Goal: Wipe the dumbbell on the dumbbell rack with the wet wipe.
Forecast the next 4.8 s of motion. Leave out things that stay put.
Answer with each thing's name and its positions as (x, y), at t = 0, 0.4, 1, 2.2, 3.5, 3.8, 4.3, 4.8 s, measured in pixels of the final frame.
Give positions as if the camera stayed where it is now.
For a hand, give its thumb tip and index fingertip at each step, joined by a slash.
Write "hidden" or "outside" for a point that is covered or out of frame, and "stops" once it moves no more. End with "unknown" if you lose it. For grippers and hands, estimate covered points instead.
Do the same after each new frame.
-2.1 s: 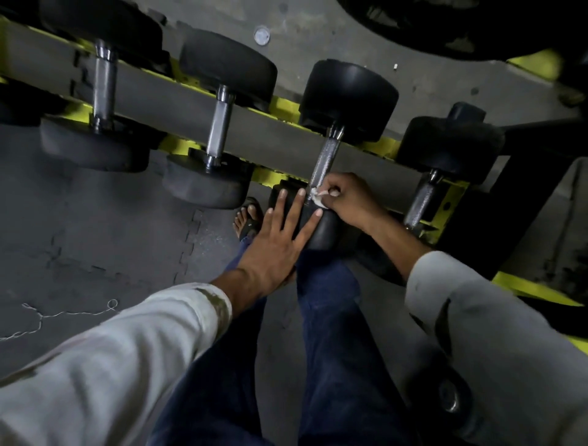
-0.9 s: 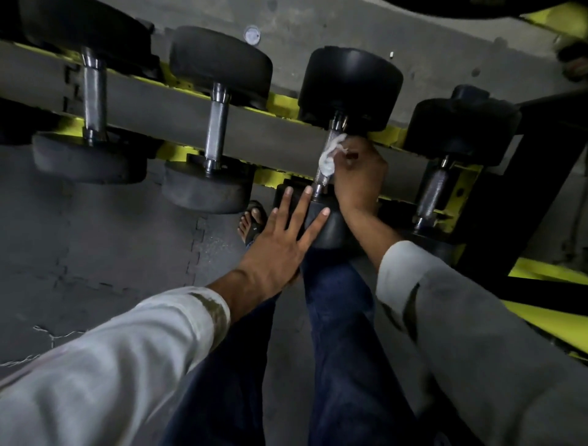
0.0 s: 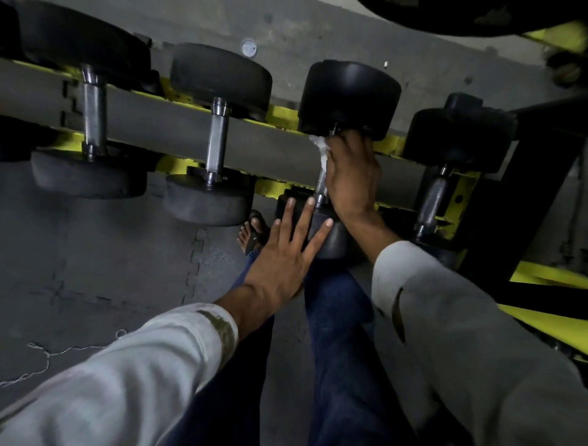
white wet wipe: (321, 145) (309, 200) (427, 206) (439, 224) (431, 230) (451, 189) (418, 187) (440, 183)
left hand: (306, 267)/(323, 213) (305, 257)/(326, 212) (386, 301)/(418, 248) (407, 316)/(435, 254) (400, 314)/(433, 253) (397, 311)/(434, 254) (402, 317)/(436, 254) (411, 309)/(439, 253)
right hand: (332, 153)/(331, 141) (319, 194)/(317, 199) (443, 214)/(431, 203) (434, 233)/(435, 229) (430, 231)/(436, 232) (454, 192)/(449, 189) (439, 178)/(421, 183) (449, 194)/(436, 179)

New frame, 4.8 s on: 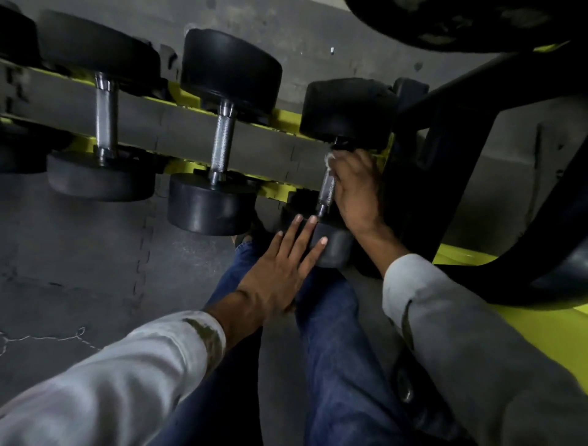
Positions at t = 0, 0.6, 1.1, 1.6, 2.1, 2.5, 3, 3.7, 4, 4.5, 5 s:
white wet wipe: (330, 160) hidden hidden (315, 191) (340, 173) (337, 165) (332, 155) (336, 179) (338, 189) (340, 205) (323, 148)
right hand: (337, 171)/(329, 156) (313, 194)/(311, 191) (325, 209)/(320, 209) (329, 198)/(324, 200) (343, 176)/(345, 171) (347, 154)/(333, 145) (336, 179)/(327, 153) (316, 211)/(311, 204) (321, 206)/(318, 203) (332, 215)/(332, 206) (344, 149)/(333, 144)

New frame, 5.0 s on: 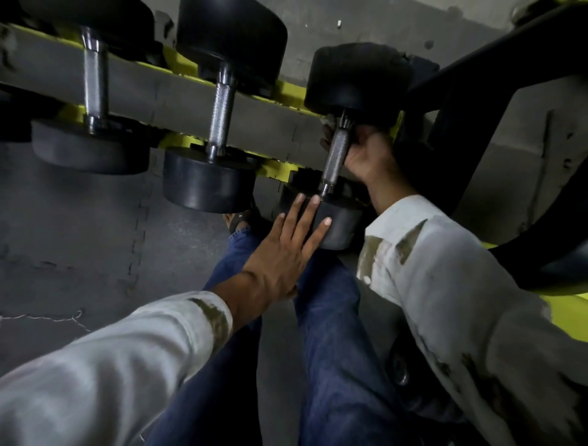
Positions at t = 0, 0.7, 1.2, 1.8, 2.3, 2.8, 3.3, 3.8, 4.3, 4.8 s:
white wet wipe: (329, 124) hidden hidden (330, 140) (341, 140) (353, 145) (339, 185) (332, 168) (323, 177) (312, 190)
left hand: (302, 279)/(323, 211) (302, 273)/(322, 212) (299, 283)/(323, 212) (301, 282)/(323, 212) (301, 280)/(323, 211) (302, 273)/(322, 211) (303, 272)/(322, 210) (305, 266)/(322, 210) (305, 277)/(323, 211) (304, 285)/(323, 212)
right hand: (350, 126)/(340, 120) (325, 184)/(312, 177) (313, 178)/(316, 176) (345, 147)/(332, 132) (354, 147)/(349, 134) (350, 136)/(343, 134) (336, 190)/(337, 201) (340, 169)/(339, 168) (333, 169)/(329, 163) (319, 185)/(319, 182)

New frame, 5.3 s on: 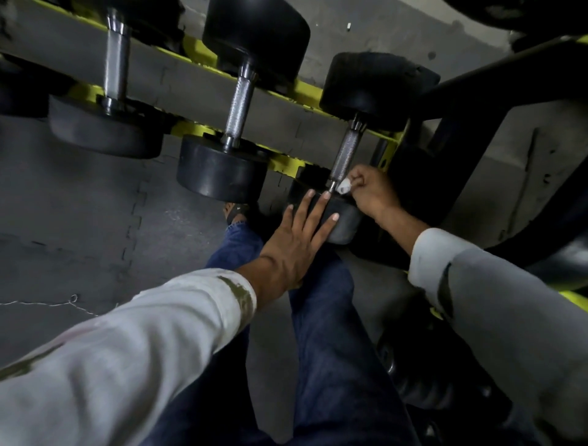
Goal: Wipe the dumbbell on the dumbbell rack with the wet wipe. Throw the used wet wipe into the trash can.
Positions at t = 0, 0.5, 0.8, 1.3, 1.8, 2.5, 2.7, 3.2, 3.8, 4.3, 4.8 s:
white wet wipe: (345, 186) (331, 189) (328, 187) (323, 182) (325, 183) (328, 184) (329, 185) (370, 133) hidden hidden hidden
left hand: (307, 276)/(332, 206) (308, 273)/(332, 206) (307, 272)/(331, 207) (307, 277)/(332, 208) (308, 259)/(331, 207) (308, 261)/(332, 207) (306, 279)/(329, 211) (324, 126)/(329, 54) unknown
right hand: (351, 190)/(345, 188) (340, 191)/(338, 190) (322, 177)/(327, 177) (339, 184)/(337, 184) (360, 137)/(353, 133) (341, 154)/(335, 150) (331, 184)/(328, 185) (389, 147)/(383, 97) unknown

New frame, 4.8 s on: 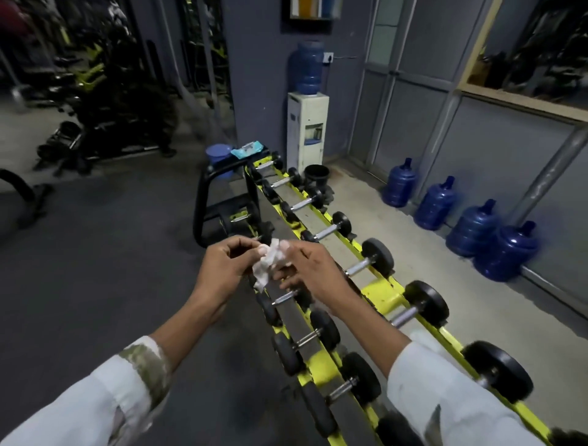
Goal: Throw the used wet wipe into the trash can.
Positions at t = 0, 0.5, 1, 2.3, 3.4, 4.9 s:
white wet wipe: (269, 260) (211, 178) (171, 140) (156, 107) (193, 106) (209, 120)
left hand: (263, 250)/(263, 250) (196, 176)/(197, 176) (143, 137)/(143, 137) (144, 105)/(144, 105) (183, 103)/(184, 105) (196, 107)/(197, 109)
right hand: (281, 245)/(272, 251) (216, 176)/(216, 174) (175, 136)/(175, 136) (159, 104)/(159, 106) (195, 105)/(195, 106) (208, 121)/(208, 120)

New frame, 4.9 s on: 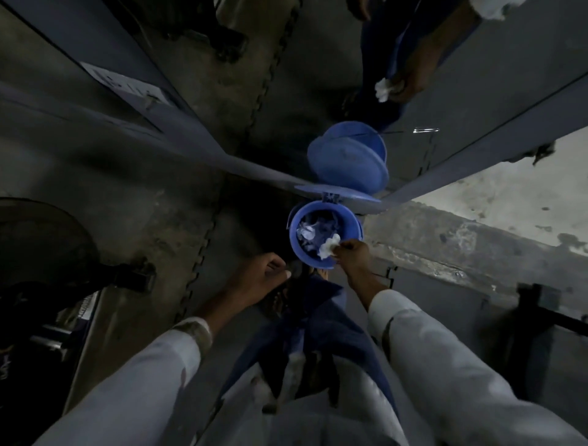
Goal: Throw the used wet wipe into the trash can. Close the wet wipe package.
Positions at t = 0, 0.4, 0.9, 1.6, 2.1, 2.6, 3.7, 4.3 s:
left hand: (286, 273)/(282, 266) (289, 269)/(284, 264) (283, 260)/(280, 254) (435, 297)/(429, 284) outside outside outside outside
right hand: (332, 252)/(339, 255) (334, 253)/(336, 258) (331, 248)/(331, 248) (484, 354)/(481, 350) outside outside outside outside

